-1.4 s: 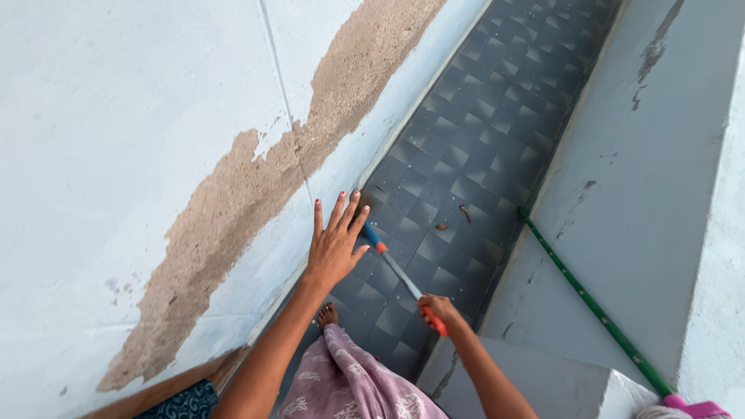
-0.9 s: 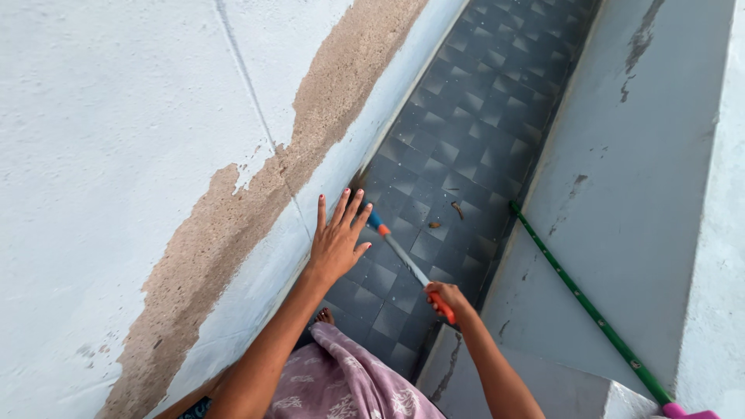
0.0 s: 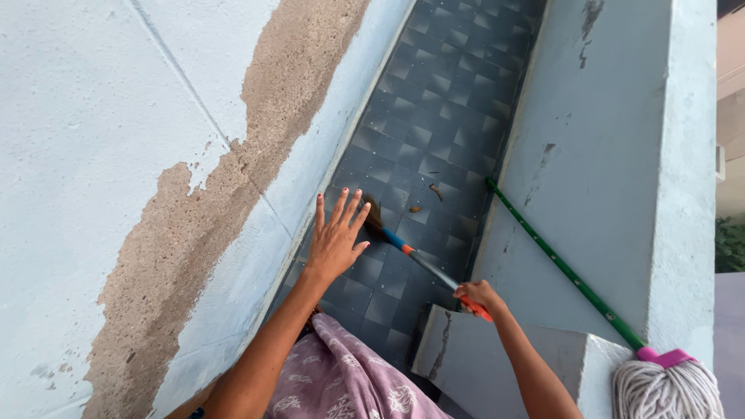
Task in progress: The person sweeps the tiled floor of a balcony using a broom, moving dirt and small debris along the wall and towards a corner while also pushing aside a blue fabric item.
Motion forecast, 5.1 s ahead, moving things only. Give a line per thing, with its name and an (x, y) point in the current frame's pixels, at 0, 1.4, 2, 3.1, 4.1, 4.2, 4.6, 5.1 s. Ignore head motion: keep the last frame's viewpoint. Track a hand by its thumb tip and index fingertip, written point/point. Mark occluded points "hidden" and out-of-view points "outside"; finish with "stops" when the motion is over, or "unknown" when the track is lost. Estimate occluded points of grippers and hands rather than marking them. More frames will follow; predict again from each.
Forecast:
broom with orange and blue handle: (417, 256) (424, 235) (428, 229) (476, 191) (466, 182) (458, 180) (450, 187) (430, 182)
left hand: (368, 245)/(368, 206) (376, 246)/(382, 209) (364, 225)/(370, 190) (398, 168)/(402, 133) (417, 153)/(417, 120) (415, 155)/(415, 122) (409, 160)/(409, 127) (394, 163)/(394, 130)
right hand: (456, 292)/(455, 291) (413, 277)/(420, 281) (413, 264)/(421, 272) (469, 240)/(470, 244) (459, 218)/(466, 219) (458, 211)/(467, 214) (451, 213)/(455, 214) (442, 210)/(450, 212)

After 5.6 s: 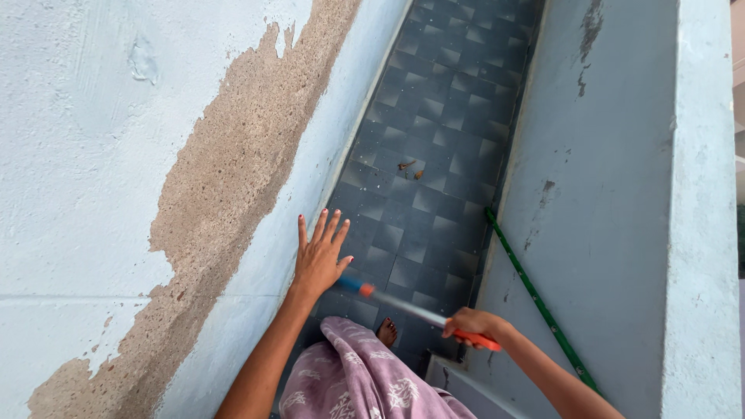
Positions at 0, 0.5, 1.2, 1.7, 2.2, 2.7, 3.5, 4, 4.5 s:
broom with orange and blue handle: (390, 300) (398, 235) (420, 237) (390, 220) (384, 184) (388, 169) (425, 177) (467, 172) (492, 172)
left hand: (350, 260)/(346, 221) (338, 260)/(329, 222) (358, 247)/(350, 211) (358, 221)/(352, 184) (345, 174)/(343, 140) (346, 162)/(346, 129) (365, 144)/(364, 112) (401, 129)/(402, 98) (421, 122)/(423, 92)
right hand: (445, 329)/(448, 332) (435, 271)/(436, 274) (455, 266)/(455, 265) (421, 257)/(421, 250) (400, 224)/(402, 222) (396, 211)/(403, 207) (449, 221)/(452, 217) (497, 215)/(495, 215) (525, 210)/(523, 209)

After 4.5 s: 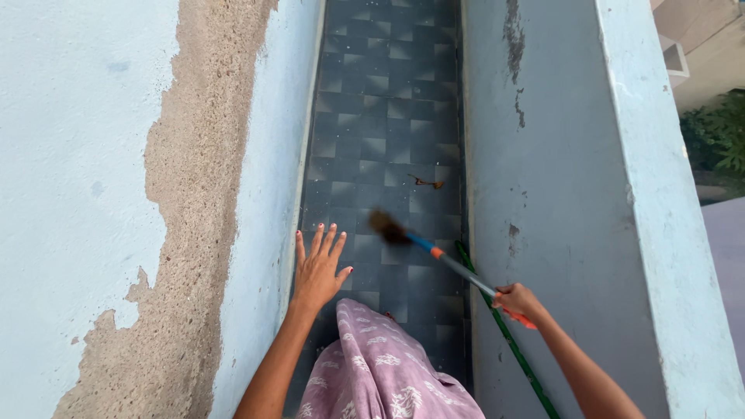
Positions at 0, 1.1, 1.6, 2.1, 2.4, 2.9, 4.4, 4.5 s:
broom with orange and blue handle: (449, 261) (376, 240) (384, 164) (400, 141) (364, 126) (393, 66) outside outside
left hand: (351, 269)/(343, 233) (361, 220)/(353, 185) (331, 170)/(324, 138) (324, 138)/(318, 107) (328, 109)/(322, 79) (336, 51)/(327, 22) outside outside
right hand: (494, 306)/(492, 298) (421, 262)/(418, 257) (417, 210)/(416, 210) (414, 179)/(412, 184) (402, 162)/(403, 161) (415, 104)/(414, 108) (381, 12)/(380, 17) (382, 5)/(381, 11)

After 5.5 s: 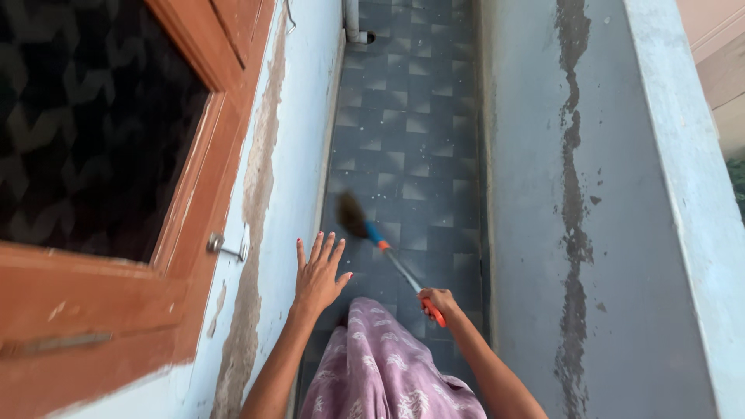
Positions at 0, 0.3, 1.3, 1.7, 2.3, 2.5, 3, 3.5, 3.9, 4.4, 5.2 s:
broom with orange and blue handle: (392, 256) (392, 218) (408, 136) (394, 111) (402, 67) (410, 56) (420, 24) outside outside outside outside
left hand: (350, 274)/(341, 239) (357, 239)/(350, 206) (360, 120)/(352, 91) (387, 82)/(378, 53) (399, 38)/(393, 13) (396, 15)/outside outside outside outside outside outside
right hand: (417, 295)/(416, 296) (411, 268)/(410, 269) (421, 167)/(421, 174) (428, 136)/(425, 139) (432, 94)/(431, 95) (438, 78)/(434, 82) (448, 47)/(448, 49) (470, 7)/(468, 8) outside outside outside

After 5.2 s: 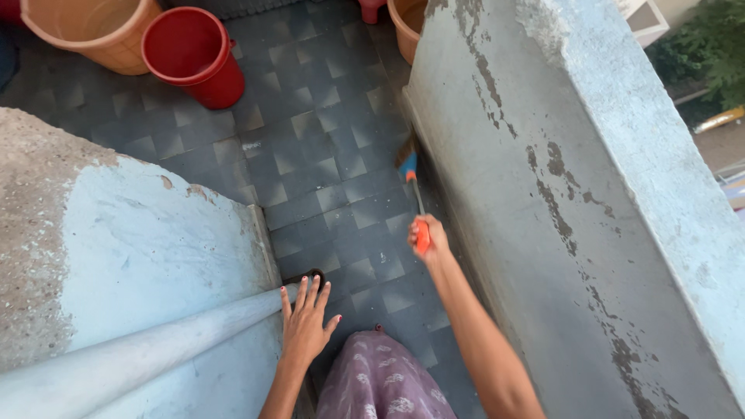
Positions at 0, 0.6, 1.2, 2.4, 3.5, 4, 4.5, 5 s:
broom with orange and blue handle: (414, 190) (417, 235) (417, 239) (450, 345) outside outside outside outside
left hand: (340, 316)/(328, 280) (369, 319)/(358, 284) (372, 341)/(361, 304) outside/(406, 398) outside outside outside outside
right hand: (418, 216)/(417, 222) (410, 276)/(411, 277) (406, 294)/(403, 290) (443, 381)/(447, 385) outside outside outside outside

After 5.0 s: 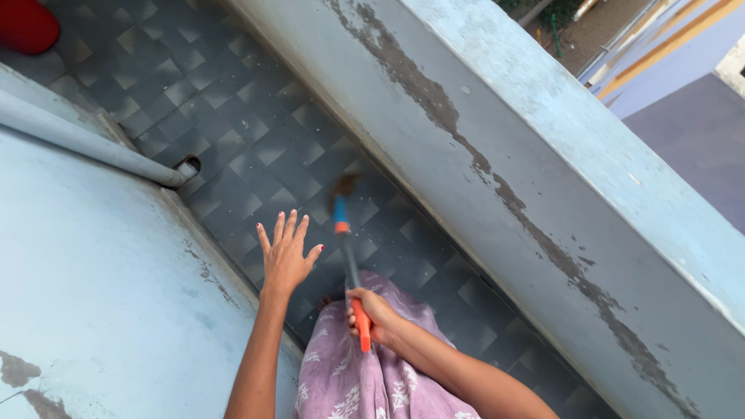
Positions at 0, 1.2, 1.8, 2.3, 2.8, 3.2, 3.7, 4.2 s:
broom with orange and blue handle: (347, 247) (462, 341) (502, 402) (465, 404) (477, 393) outside outside outside
left hand: (320, 249)/(303, 218) (383, 290)/(382, 256) (421, 310)/(424, 274) (445, 317)/(451, 281) (466, 334)/(475, 299) (473, 346)/(484, 312) (499, 365)/(515, 332) (527, 398)/(548, 367)
right hand: (351, 293)/(351, 304) (471, 399)/(474, 408) outside outside outside outside outside outside

